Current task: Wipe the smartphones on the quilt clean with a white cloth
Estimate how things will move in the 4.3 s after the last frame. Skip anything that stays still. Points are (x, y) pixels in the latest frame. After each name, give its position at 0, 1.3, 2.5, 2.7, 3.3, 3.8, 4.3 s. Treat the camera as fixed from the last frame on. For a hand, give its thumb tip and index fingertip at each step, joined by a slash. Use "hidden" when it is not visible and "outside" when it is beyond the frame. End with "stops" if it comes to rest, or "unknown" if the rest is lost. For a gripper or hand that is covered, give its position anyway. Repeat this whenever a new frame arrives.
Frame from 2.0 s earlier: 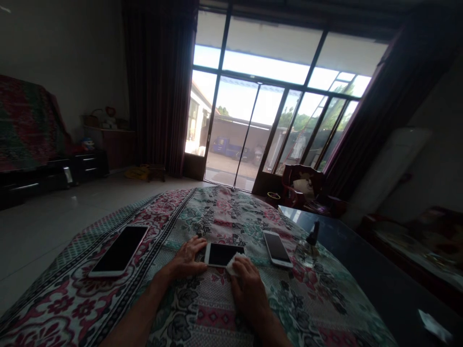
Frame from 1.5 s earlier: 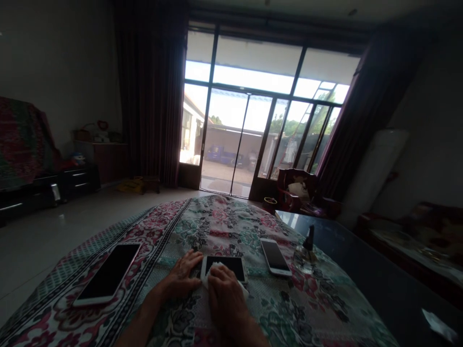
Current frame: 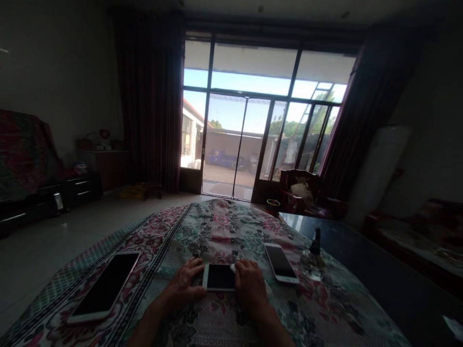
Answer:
white wiping cloth: (234, 269) (239, 287) (240, 288) (243, 294) (237, 285) (230, 286) (251, 288)
left hand: (199, 291)/(207, 267) (201, 294)/(205, 269) (194, 295)/(205, 267) (197, 296)/(206, 267) (195, 297)/(205, 264) (209, 290)/(205, 262) (207, 288)/(204, 262)
right hand: (240, 271)/(233, 272) (208, 284)/(202, 285) (207, 288)/(203, 288) (208, 295)/(205, 296) (241, 294)/(230, 293) (231, 293)/(225, 294) (256, 292)/(246, 293)

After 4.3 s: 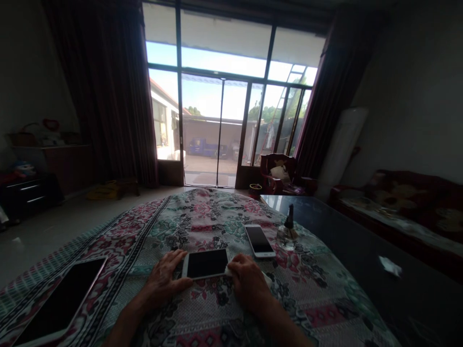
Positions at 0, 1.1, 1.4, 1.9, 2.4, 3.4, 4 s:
white smartphone with black screen: (207, 264) (206, 263) (208, 263) (207, 263) (202, 261) (193, 257) (195, 259)
white wiping cloth: (231, 269) (229, 258) (229, 260) (221, 257) (230, 250) (223, 265) (220, 258)
left hand: (189, 278)/(185, 253) (187, 277)/(185, 254) (197, 278)/(198, 247) (207, 277)/(206, 248) (200, 276)/(204, 250) (191, 267)/(194, 249) (193, 269)/(196, 250)
right hand: (236, 272)/(227, 274) (232, 261)/(227, 263) (234, 265)/(229, 264) (224, 256)/(220, 261) (237, 253)/(229, 247) (222, 258)/(217, 257) (224, 256)/(218, 256)

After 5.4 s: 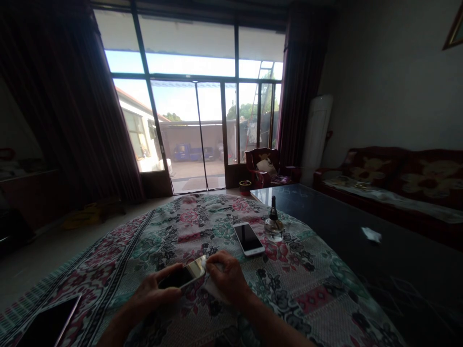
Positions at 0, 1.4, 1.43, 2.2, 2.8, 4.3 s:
white smartphone with black screen: (184, 276) (184, 276) (184, 276) (186, 275) (185, 275) (172, 269)
white wiping cloth: (211, 278) (204, 266) (206, 273) (205, 273) (201, 272) (193, 271)
left hand: (179, 289)/(186, 266) (180, 288)/(185, 264) (180, 287)/(184, 263) (186, 279)/(190, 269) (183, 276)/(183, 267) (143, 283)/(146, 285)
right hand: (210, 264)/(205, 267) (210, 259)/(205, 261) (210, 259)/(205, 261) (207, 261)/(203, 263) (202, 262)/(195, 265) (150, 279)/(150, 285)

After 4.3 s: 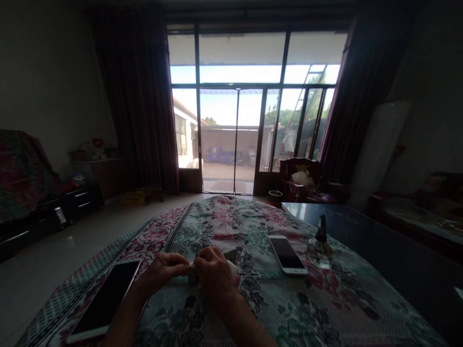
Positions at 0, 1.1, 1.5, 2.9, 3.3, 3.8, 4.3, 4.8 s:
white smartphone with black screen: (213, 263) (213, 263) (208, 264) (219, 264) (213, 264) (210, 254) (210, 258) (213, 257)
white wiping cloth: (231, 271) (233, 269) (228, 255) (243, 264) (245, 263) (226, 265) (227, 266) (230, 264)
left hand: (190, 268)/(191, 270) (191, 266)/(192, 267) (191, 264)/(191, 265) (199, 266)/(200, 268) (195, 264)/(197, 265) (196, 250)/(194, 248) (195, 249)/(194, 247) (198, 245)/(198, 246)
right hand: (195, 266)/(194, 271) (198, 262)/(196, 267) (228, 246)/(223, 251) (209, 259)/(208, 266) (213, 257)/(208, 259) (220, 238)/(216, 240) (217, 240)/(215, 242) (224, 234)/(219, 236)

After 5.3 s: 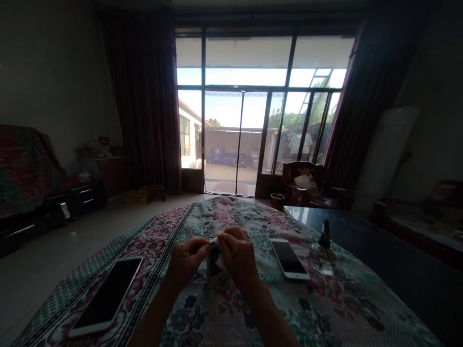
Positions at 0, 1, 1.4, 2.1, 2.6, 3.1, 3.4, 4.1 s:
white wiping cloth: (221, 259) (231, 255) (219, 261) (219, 258) (219, 260) (230, 255) (232, 259) (236, 266)
right hand: (222, 237)/(214, 241) (233, 234)/(226, 238) (219, 241)/(212, 247) (220, 240)/(214, 245) (219, 241)/(212, 248) (230, 235)/(224, 240) (228, 238)/(222, 241) (229, 244)/(222, 244)

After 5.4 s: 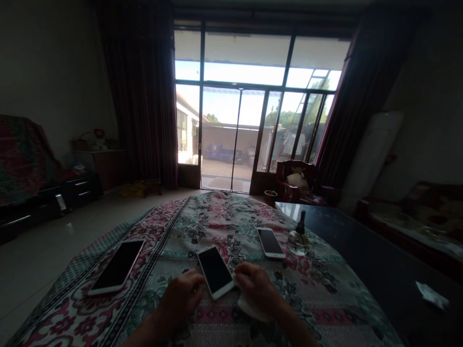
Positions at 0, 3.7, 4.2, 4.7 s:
white smartphone with black screen: (216, 271) (274, 240) (270, 240) (267, 244)
white wiping cloth: (250, 307) (286, 277) (276, 276) (265, 274)
right hand: (240, 275)/(234, 279) (284, 255)/(282, 249) unknown

